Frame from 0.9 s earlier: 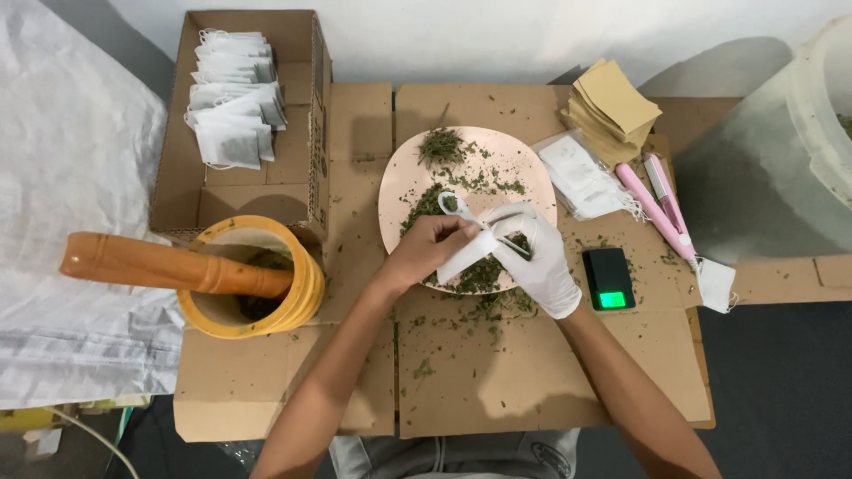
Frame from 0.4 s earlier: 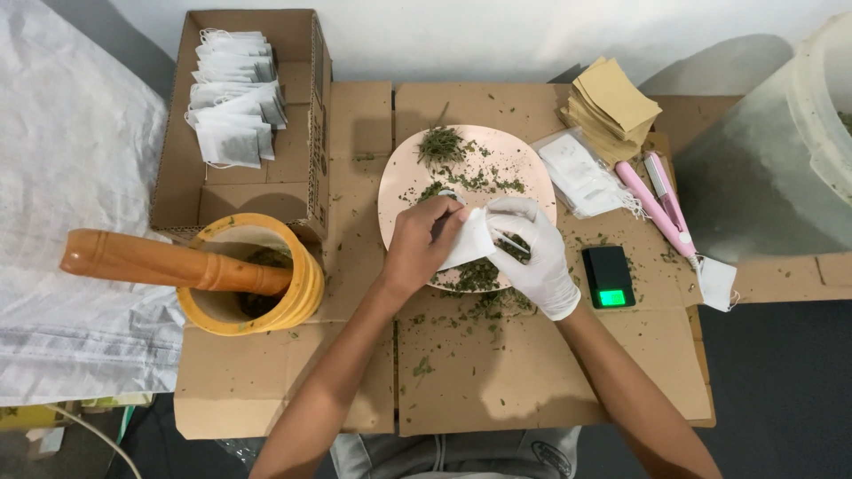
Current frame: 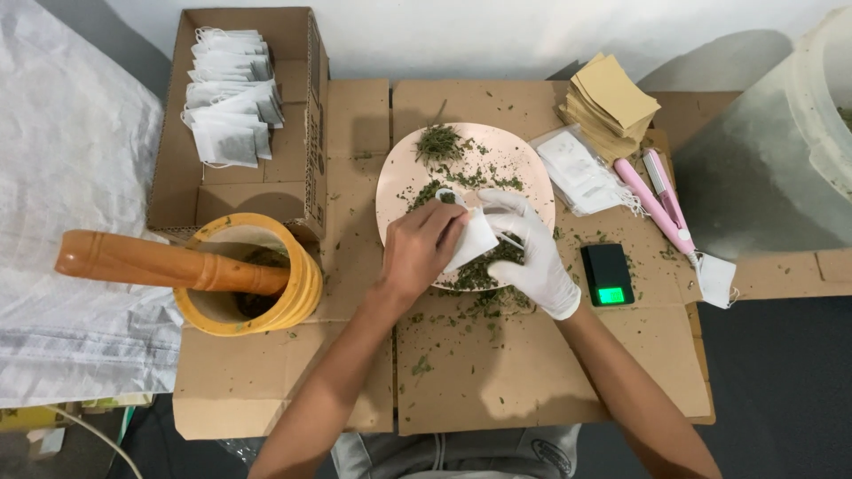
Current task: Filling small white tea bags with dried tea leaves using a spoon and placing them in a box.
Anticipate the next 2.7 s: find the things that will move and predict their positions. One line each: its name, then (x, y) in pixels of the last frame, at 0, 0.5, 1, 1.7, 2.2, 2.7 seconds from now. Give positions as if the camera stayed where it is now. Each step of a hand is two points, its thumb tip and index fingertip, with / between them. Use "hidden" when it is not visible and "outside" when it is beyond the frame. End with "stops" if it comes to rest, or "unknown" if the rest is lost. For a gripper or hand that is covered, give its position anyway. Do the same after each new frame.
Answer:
small white tea bag: (473, 239) (476, 236) (487, 203) (470, 227) (479, 215) (466, 227)
left hand: (463, 215)/(464, 215) (467, 219)/(471, 214) (475, 223)/(462, 184) (476, 219)/(485, 215) (475, 220)/(483, 222) (470, 218)/(474, 210)
right hand: (480, 274)/(472, 223) (489, 239)/(484, 232) (510, 223)/(500, 220) (487, 231)/(475, 234) (498, 221)/(484, 211) (484, 239)/(469, 244)

